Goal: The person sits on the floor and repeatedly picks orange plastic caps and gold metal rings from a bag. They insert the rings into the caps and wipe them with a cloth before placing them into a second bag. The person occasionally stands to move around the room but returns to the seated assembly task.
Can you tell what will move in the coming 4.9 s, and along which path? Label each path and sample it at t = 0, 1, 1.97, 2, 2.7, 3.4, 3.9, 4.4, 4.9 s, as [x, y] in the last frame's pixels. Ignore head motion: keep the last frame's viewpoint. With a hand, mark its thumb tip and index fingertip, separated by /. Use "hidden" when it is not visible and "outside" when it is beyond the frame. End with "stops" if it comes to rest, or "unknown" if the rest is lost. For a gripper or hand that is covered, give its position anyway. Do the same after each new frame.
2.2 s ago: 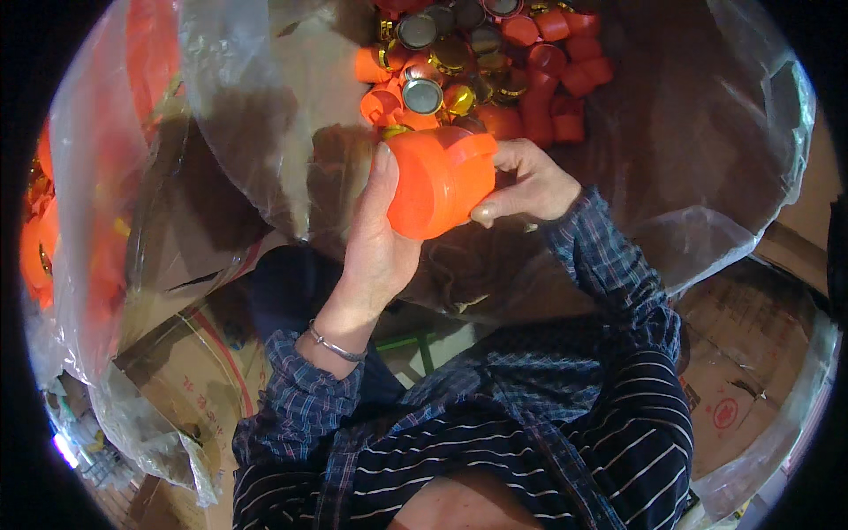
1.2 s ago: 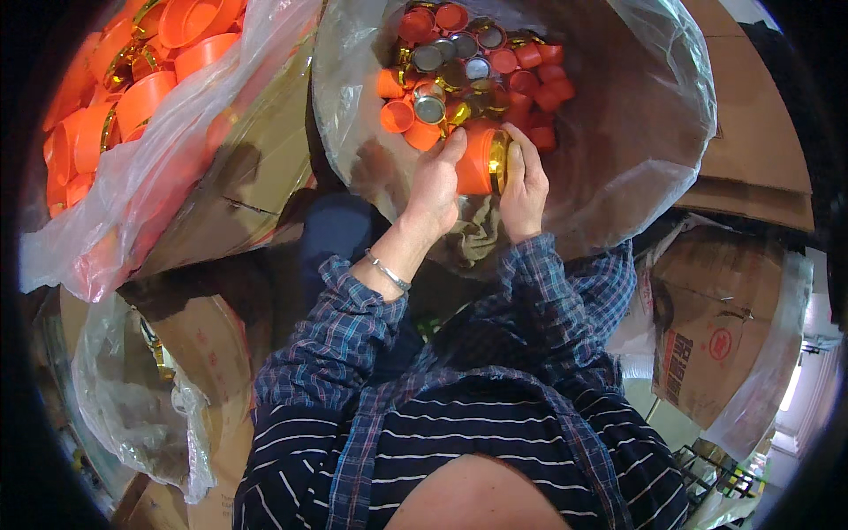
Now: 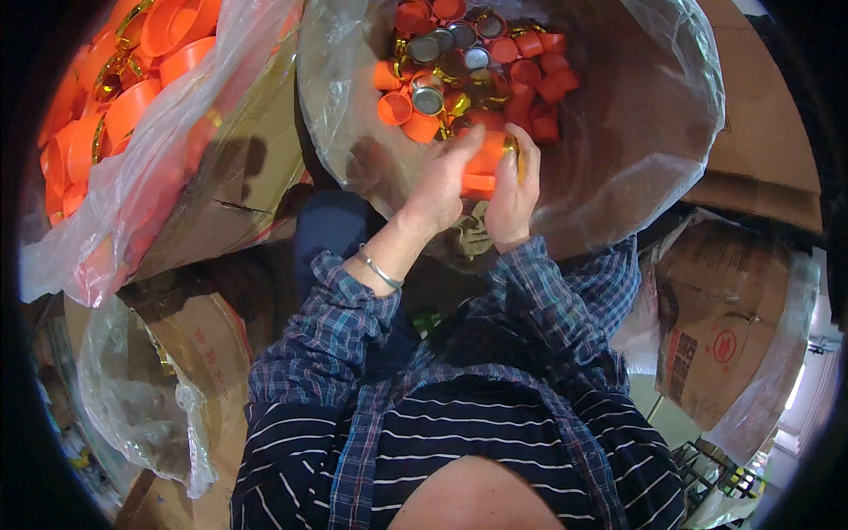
orange plastic cup with handle: [482, 163] [451, 175] [429, 172] [438, 166] [456, 133] stops
gold metal lid: [514, 159] [472, 166] hidden hidden hidden hidden hidden hidden hidden
orange plastic cup with handle: hidden hidden hidden hidden [512, 157] [479, 159] [474, 145] [493, 144] [491, 138]
gold metal lid: hidden hidden hidden hidden [534, 151] [504, 155] [508, 154] [512, 154] hidden
left hand: [477, 132]/[493, 139] [436, 124]/[455, 133] [454, 167]/[447, 138] [457, 172]/[449, 140] [483, 168]/[472, 160] [450, 122]/[465, 122] [458, 128]/[462, 131] [487, 140]/[482, 142] [494, 143]/[485, 146]
right hand: [517, 147]/[508, 128] [460, 168]/[471, 133] [521, 143]/[524, 140] [523, 139]/[526, 136] [529, 143]/[522, 147] [489, 164]/[514, 161] [492, 138]/[491, 118] [531, 131]/[505, 123] [521, 123]/[495, 112]

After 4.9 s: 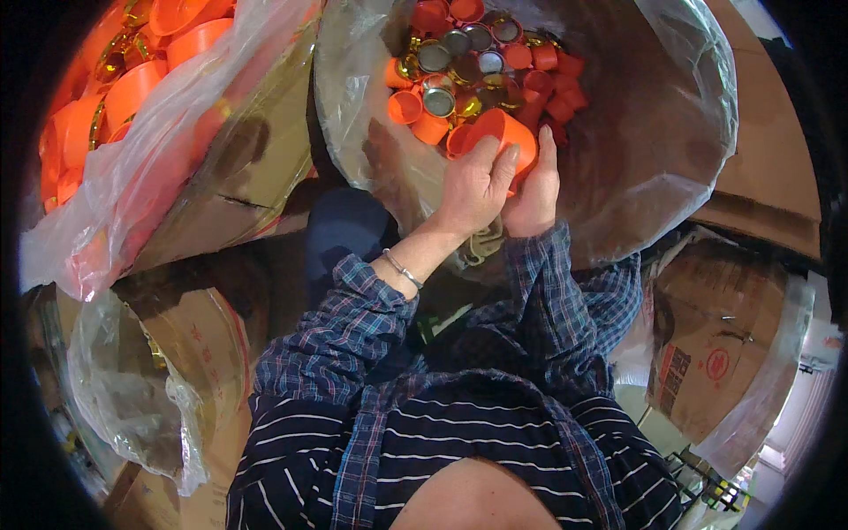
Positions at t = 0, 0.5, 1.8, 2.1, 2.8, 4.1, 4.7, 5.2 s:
orange plastic cup with handle: [502, 146] [495, 144] [478, 160] stops
orange plastic cup with handle: hidden hidden hidden hidden hidden [485, 243] [496, 259] [507, 251]
gold metal lid: hidden hidden hidden [525, 116] [572, 175] [554, 237] [528, 273] [518, 266]
left hand: [512, 154]/[501, 155] [494, 137]/[490, 141] [505, 197]/[507, 197] [510, 199]/[510, 200] [480, 146]/[483, 150] [459, 212]/[477, 201] [488, 244]/[496, 237] [493, 206]/[511, 211]
right hand: [538, 135]/[512, 121] [528, 131]/[505, 122] [510, 113]/[512, 105] [524, 107]/[532, 102] [576, 164]/[577, 166] [567, 238]/[571, 223] [515, 278]/[547, 244] [512, 267]/[537, 237]

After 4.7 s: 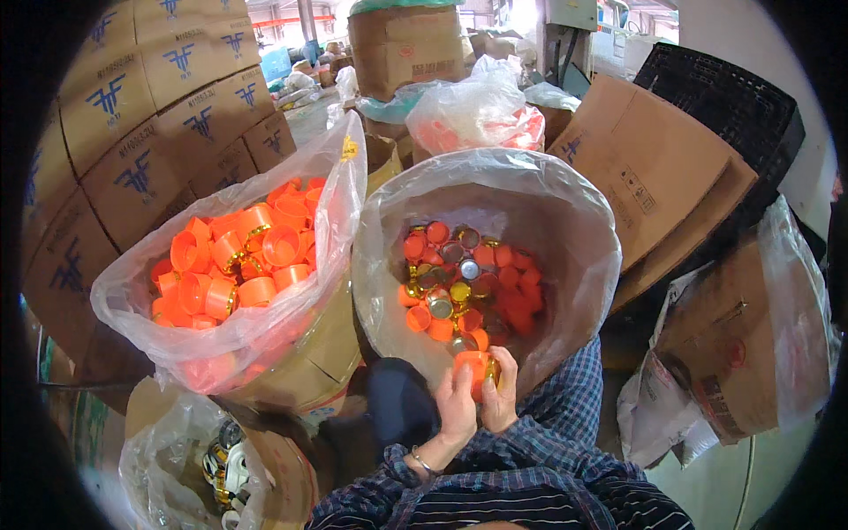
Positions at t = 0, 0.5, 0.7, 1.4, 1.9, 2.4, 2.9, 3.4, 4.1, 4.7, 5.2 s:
orange plastic cup with handle: [470, 372] [479, 367] [485, 356] [486, 365] [484, 357] [481, 377] [486, 365] [477, 366] [438, 364] [278, 354] [179, 334]
gold metal lid: [492, 372] [490, 374] hidden hidden hidden [493, 385] [499, 374] [480, 367] [454, 357] [292, 351] [192, 334]
left hand: [462, 365]/[470, 363] [462, 345]/[479, 348] [485, 362]/[484, 357] [472, 353]/[483, 348] [469, 343]/[483, 345] [476, 358]/[484, 356] [511, 387]/[483, 354] [472, 355]/[481, 356] [423, 351]/[439, 350] [224, 273]/[205, 264] [464, 349]/[457, 348]
right hand: [484, 378]/[496, 352] [478, 371]/[485, 349] [507, 341]/[490, 339] [497, 355]/[501, 332] [502, 339]/[499, 329] [501, 343]/[484, 356] [517, 328]/[491, 344] [491, 354]/[495, 343] [450, 366]/[459, 333] [468, 427]/[473, 418] [481, 345]/[490, 344]

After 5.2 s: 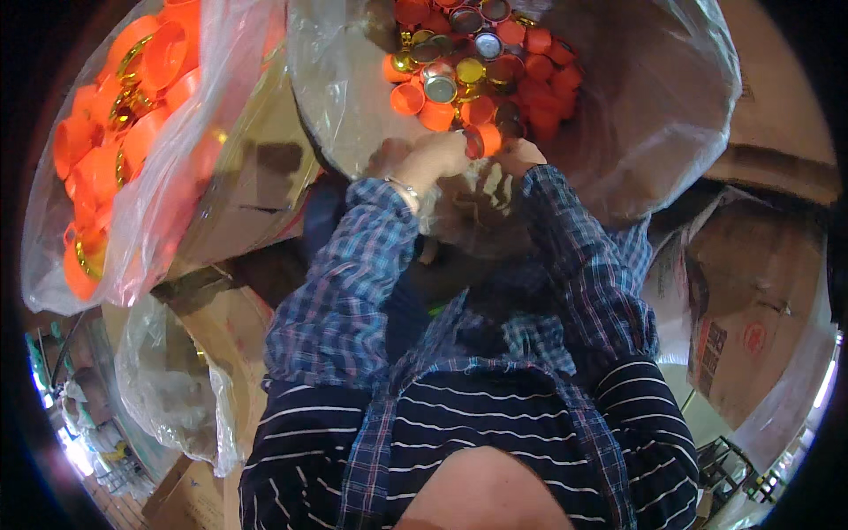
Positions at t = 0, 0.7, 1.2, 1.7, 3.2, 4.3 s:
orange plastic cup with handle: hidden hidden [520, 112] [480, 217] [492, 200] [491, 178]
gold metal lid: [470, 144] [456, 148] [504, 111] [476, 199] hidden [469, 153]
left hand: [468, 158]/[457, 153] [489, 145]/[478, 145] [488, 103]/[472, 108] [480, 179]/[486, 168] [493, 177]/[494, 167] [501, 182]/[486, 144]
right hand: [490, 151]/[501, 150] [501, 151]/[506, 149] [498, 135]/[505, 130] [473, 240]/[495, 207] [485, 209]/[503, 184] [498, 187]/[502, 174]

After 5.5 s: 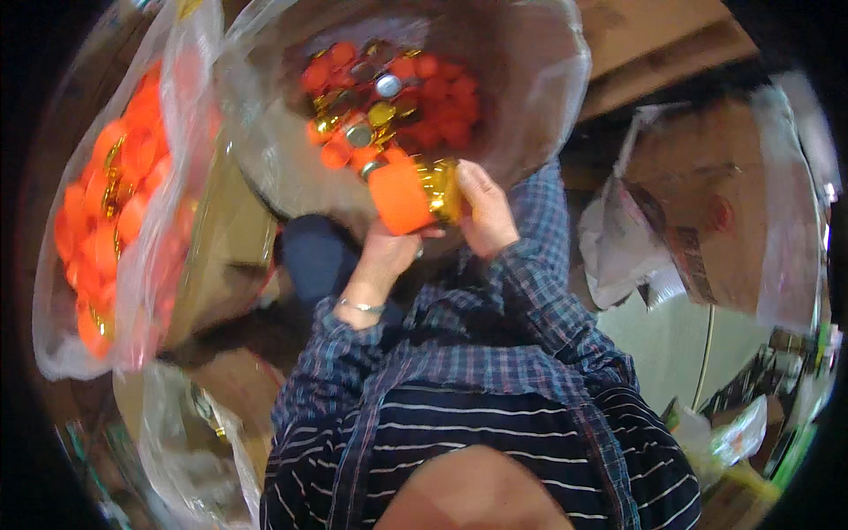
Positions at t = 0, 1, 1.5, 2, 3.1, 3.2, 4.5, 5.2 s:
orange plastic cup with handle: [399, 196] [409, 213] [379, 225] [356, 188] [346, 161] stops
gold metal lid: [431, 189] [425, 202] [397, 211] [357, 148] hidden hidden hidden hidden
gold metal lid: [453, 189] [449, 195] [447, 199] hidden [436, 185] [439, 192] hidden [404, 191]
left hand: [402, 202]/[419, 191] [398, 206]/[412, 201] [376, 207]/[394, 193] [343, 184]/[350, 176] [371, 181]/[394, 172] [374, 184]/[399, 175] [406, 177]/[412, 188] [362, 184]/[384, 163]
right hand: [460, 173]/[447, 164] [455, 183]/[445, 167] [450, 171]/[433, 172] [430, 148]/[432, 131] [453, 182]/[452, 148] [439, 195]/[444, 155] [441, 163]/[423, 158] [437, 166]/[425, 161]

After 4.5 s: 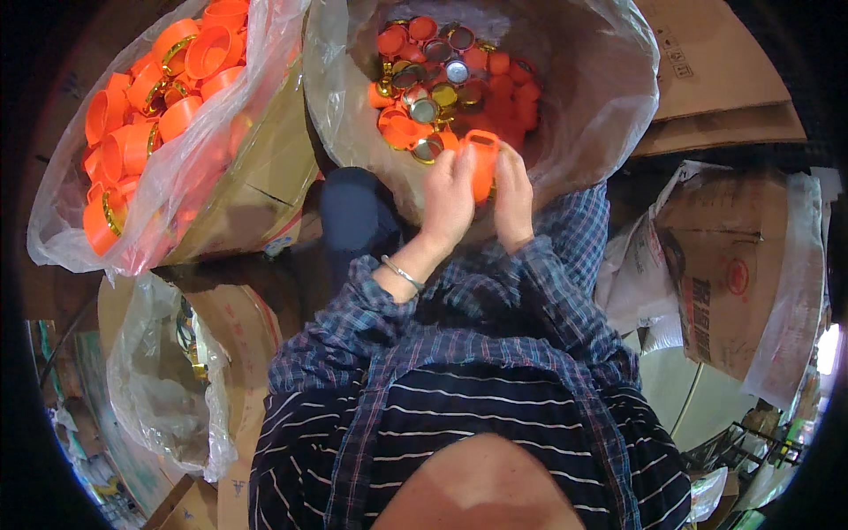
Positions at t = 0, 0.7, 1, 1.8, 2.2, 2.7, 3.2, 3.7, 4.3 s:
orange plastic cup with handle: [480, 166] [466, 182] [473, 167] [467, 181] [449, 180] [418, 146] stops
gold metal lid: hidden [466, 170] [442, 162] [448, 202] [430, 205] [419, 150] hidden hidden hidden
left hand: [474, 157]/[475, 169] [427, 151]/[453, 138] [411, 150]/[457, 142] [453, 202]/[448, 139] [432, 214]/[435, 142] [429, 160]/[407, 144] [359, 145]/[346, 141] [332, 165]/[327, 170] [356, 130]/[356, 132]
right hand: [509, 153]/[492, 144] [507, 155]/[493, 147] [480, 195]/[469, 183] [495, 161]/[467, 174] [481, 181]/[459, 186] [491, 209]/[493, 210] [500, 187]/[504, 187] [480, 212]/[479, 212] [610, 281]/[605, 290]

